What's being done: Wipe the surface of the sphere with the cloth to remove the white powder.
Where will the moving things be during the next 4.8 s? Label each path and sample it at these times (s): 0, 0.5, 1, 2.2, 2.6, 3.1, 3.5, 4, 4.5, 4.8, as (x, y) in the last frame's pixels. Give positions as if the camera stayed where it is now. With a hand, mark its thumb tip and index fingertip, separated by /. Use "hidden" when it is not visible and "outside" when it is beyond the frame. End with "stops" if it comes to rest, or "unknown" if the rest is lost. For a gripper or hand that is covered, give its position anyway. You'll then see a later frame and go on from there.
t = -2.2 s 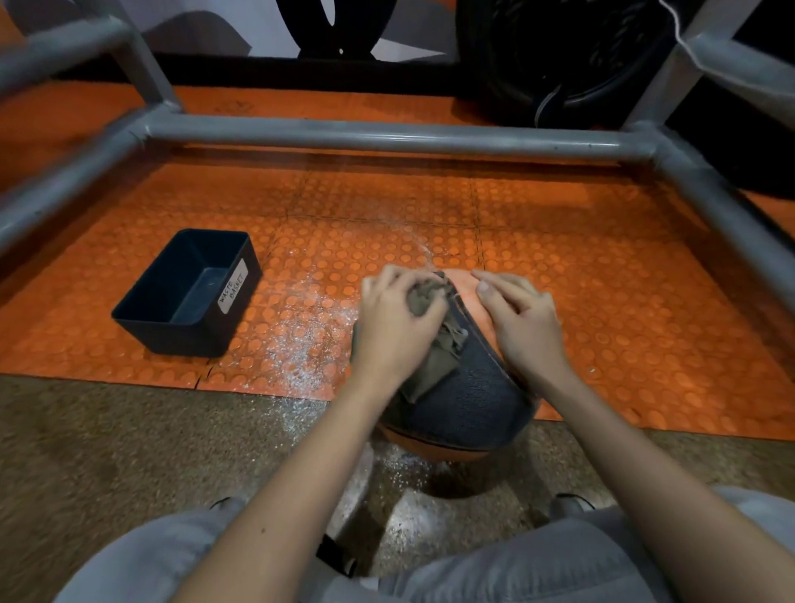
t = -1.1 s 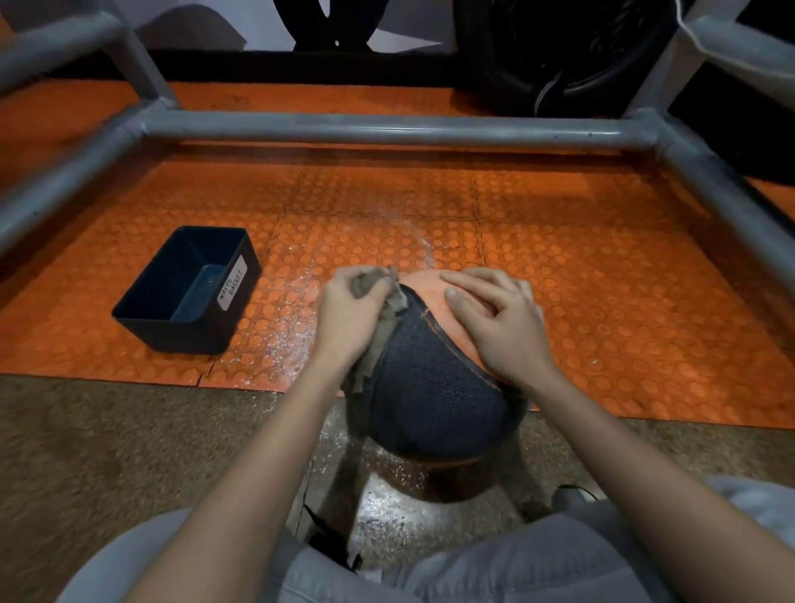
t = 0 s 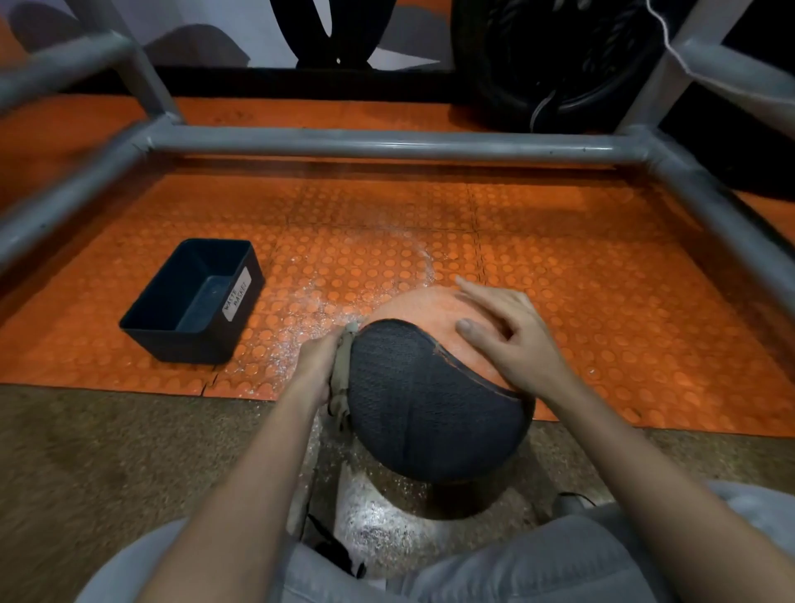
orange and black medicine ball: (441, 384) (458, 386) (454, 371) (444, 371) (448, 370) (449, 371) (443, 368) (444, 366) stops
olive green cloth: (340, 377) (367, 379) (360, 378) (385, 347) (422, 348) (424, 353) (394, 351) (383, 357) (376, 358) (425, 355)
left hand: (348, 328)/(359, 346) (364, 320)/(372, 334) (359, 330)/(367, 335) (397, 294)/(405, 286) (448, 313)/(457, 300) (449, 315)/(458, 307) (405, 302)/(409, 295) (393, 304)/(397, 297) (374, 300)/(376, 293) (449, 332)/(450, 319)
right hand: (457, 316)/(455, 274) (513, 308)/(510, 330) (496, 293)/(497, 283) (436, 367)/(455, 281) (442, 357)/(459, 278) (437, 367)/(453, 278) (442, 390)/(451, 281) (445, 380)/(456, 279) (442, 369)/(459, 273) (434, 368)/(456, 273)

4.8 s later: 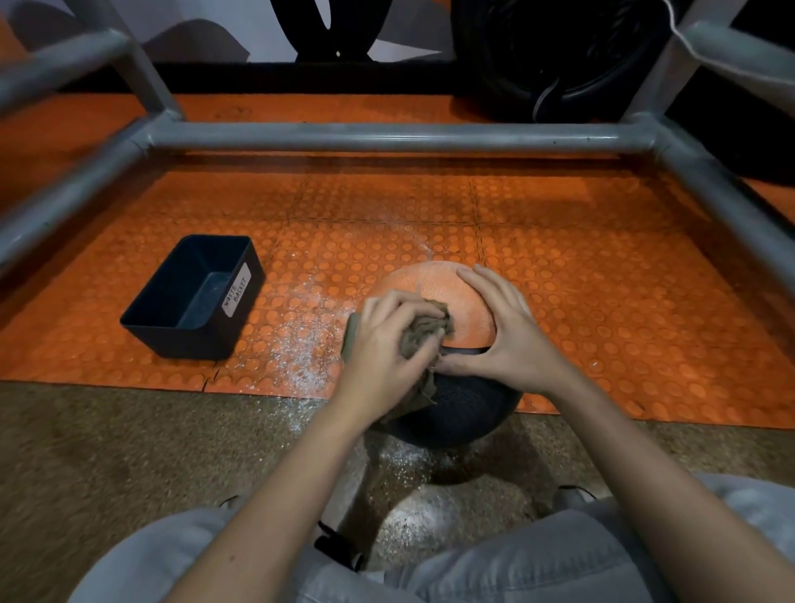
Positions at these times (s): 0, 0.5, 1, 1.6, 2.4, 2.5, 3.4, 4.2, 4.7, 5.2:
olive green cloth: (421, 348) (418, 350) (429, 334) (384, 327) (411, 337) (372, 334) (428, 340) (372, 342) stops
left hand: (445, 325)/(446, 312) (447, 328)/(446, 313) (439, 320)/(441, 301) (384, 279)/(390, 273) (420, 289)/(422, 275) (375, 283)/(376, 273) (435, 307)/(434, 297) (380, 291)/(383, 278) (379, 283)/(384, 273) (375, 284)/(380, 274)
right hand: (430, 361)/(452, 265) (433, 361)/(455, 268) (434, 359)/(454, 266) (435, 389)/(444, 286) (434, 384)/(445, 283) (432, 382)/(445, 281) (438, 373)/(451, 278) (435, 361)/(457, 266) stops

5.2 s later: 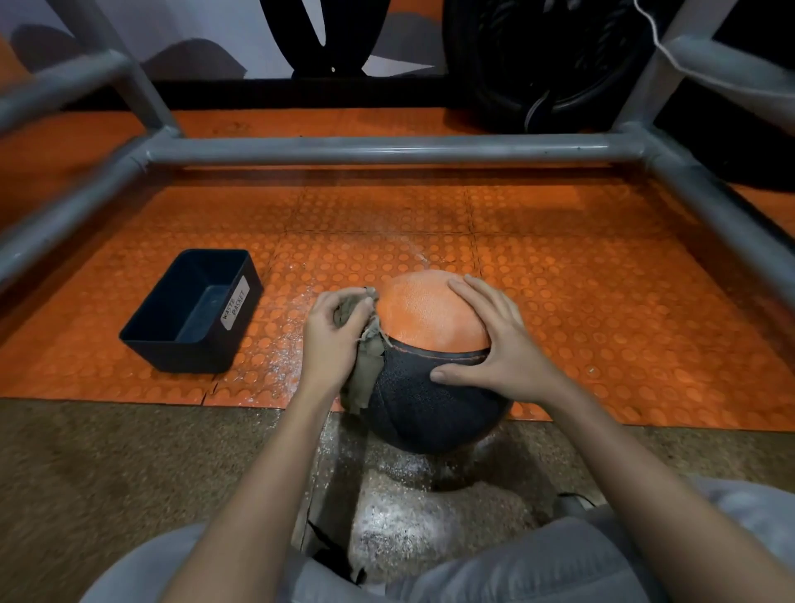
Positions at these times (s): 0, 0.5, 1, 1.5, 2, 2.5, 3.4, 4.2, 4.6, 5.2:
olive green cloth: (365, 356) (361, 356) (437, 380) (496, 351) (455, 342) (462, 359) (475, 353) (472, 364) (467, 357) (490, 344)
left hand: (372, 296)/(376, 286) (366, 296)/(371, 289) (465, 340)/(429, 308) (440, 337)/(424, 274) (460, 393)/(416, 295) (462, 386)/(412, 289) (465, 384)/(410, 287) (465, 386)/(408, 287) (458, 392)/(408, 288) (460, 404)/(413, 291)
right hand: (435, 372)/(447, 278) (432, 377)/(447, 283) (446, 327)/(433, 293) (496, 329)/(461, 303) (436, 353)/(438, 327) (446, 359)/(444, 348) (459, 337)/(454, 332) (460, 361)/(456, 352) (446, 356)/(443, 347) (453, 294)/(451, 290)

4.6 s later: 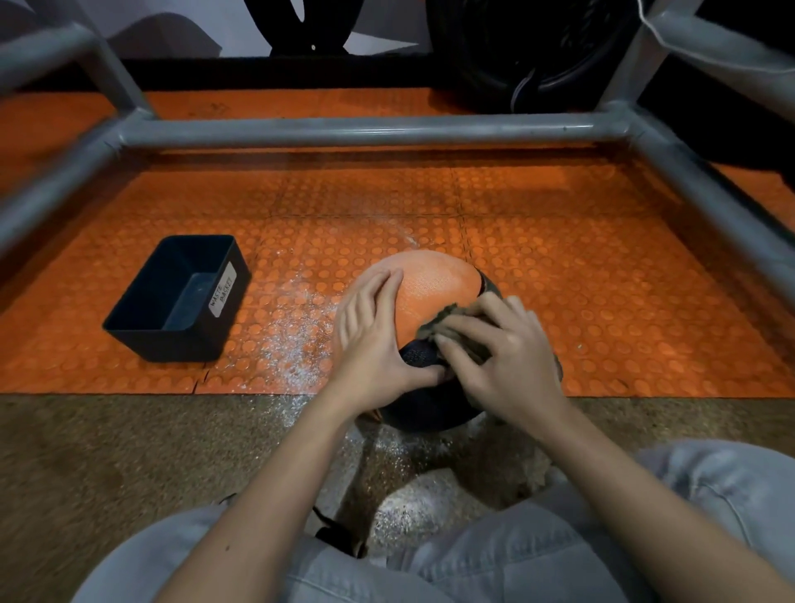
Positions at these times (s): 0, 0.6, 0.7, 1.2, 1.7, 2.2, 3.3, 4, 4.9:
orange and black medicine ball: (421, 341) (424, 343) (427, 342) (429, 343) (436, 360) (434, 363) (424, 340) (435, 354) (427, 354)
olive green cloth: (462, 333) (483, 321) (503, 311) (511, 315) (503, 355) (482, 358) (472, 316) (487, 346) (472, 329)
left hand: (454, 368)/(401, 267) (457, 379)/(406, 270) (460, 377)/(411, 270) (453, 379)/(413, 270) (417, 302)/(413, 281) (414, 294)/(405, 271) (394, 261)/(383, 249) (427, 299)/(405, 259) (434, 367)/(410, 265)
right hand: (441, 332)/(438, 324) (447, 271)/(444, 268) (469, 251)/(464, 253) (481, 256)/(473, 254) (493, 298)/(491, 291) (465, 300)/(459, 287) (436, 261)/(436, 251) (466, 287)/(459, 273) (466, 309)/(460, 301)

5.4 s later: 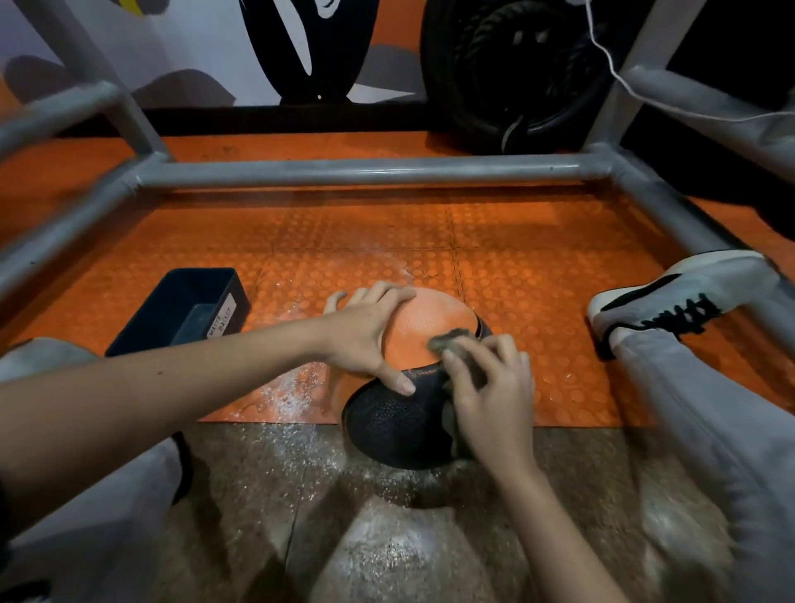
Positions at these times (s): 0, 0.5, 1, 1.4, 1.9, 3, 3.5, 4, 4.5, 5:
orange and black medicine ball: (414, 377) (406, 378) (410, 374) (414, 367) (409, 373) (401, 397) (405, 396) stops
olive green cloth: (456, 366) (441, 353) (412, 370) (441, 345) (424, 358) (455, 365) (403, 375) (432, 359) (454, 373) (474, 371)
left hand: (416, 389)/(419, 289) (402, 403)/(408, 295) (397, 395)/(396, 290) (432, 382)/(414, 283) (400, 395)/(402, 290) (391, 434)/(415, 312) (398, 427)/(419, 310) (398, 428)/(420, 309) (407, 434)/(423, 309) (412, 427)/(425, 307)
right hand: (450, 346)/(447, 336) (428, 348)/(429, 338) (398, 374)/(398, 364) (427, 336)/(427, 329) (408, 354)/(410, 346) (434, 350)/(428, 342) (391, 374)/(389, 369) (416, 354)/(413, 344) (443, 334)/(439, 328) (466, 319)/(465, 314)

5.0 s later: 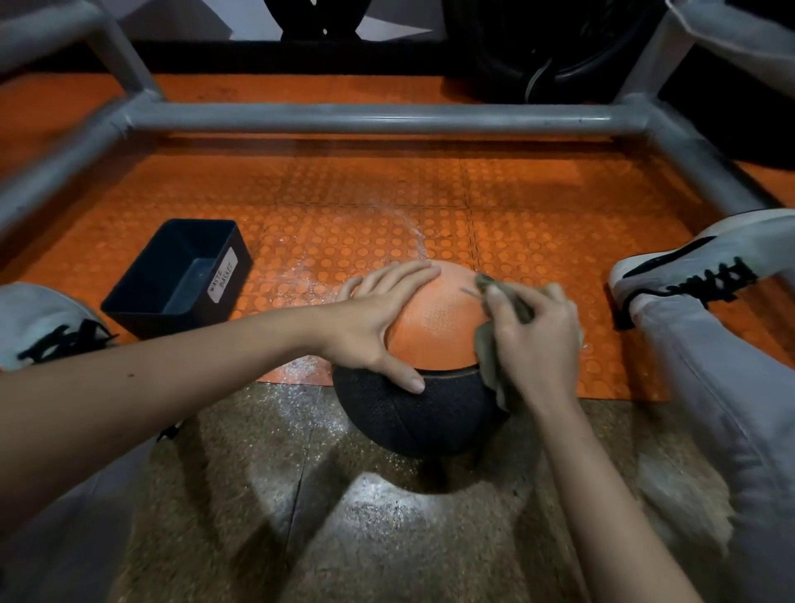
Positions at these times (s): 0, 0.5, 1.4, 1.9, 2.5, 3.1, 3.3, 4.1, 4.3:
olive green cloth: (496, 338) (496, 341) (505, 347) (467, 322) (506, 329) (483, 303) (420, 329) (496, 326) (412, 331)
left hand: (428, 395)/(445, 267) (423, 389)/(442, 265) (406, 365)/(432, 267) (429, 383)/(440, 267) (419, 391)/(433, 268) (427, 389)/(433, 266) (415, 373)/(428, 263) (428, 382)/(438, 265) (417, 377)/(432, 267)
right hand: (490, 281)/(489, 276) (489, 286)/(486, 279) (497, 292)/(492, 279) (453, 296)/(448, 292) (494, 267)/(487, 263) (459, 277)/(456, 273) (401, 326)/(401, 321) (479, 261)/(470, 261) (390, 329)/(393, 325)

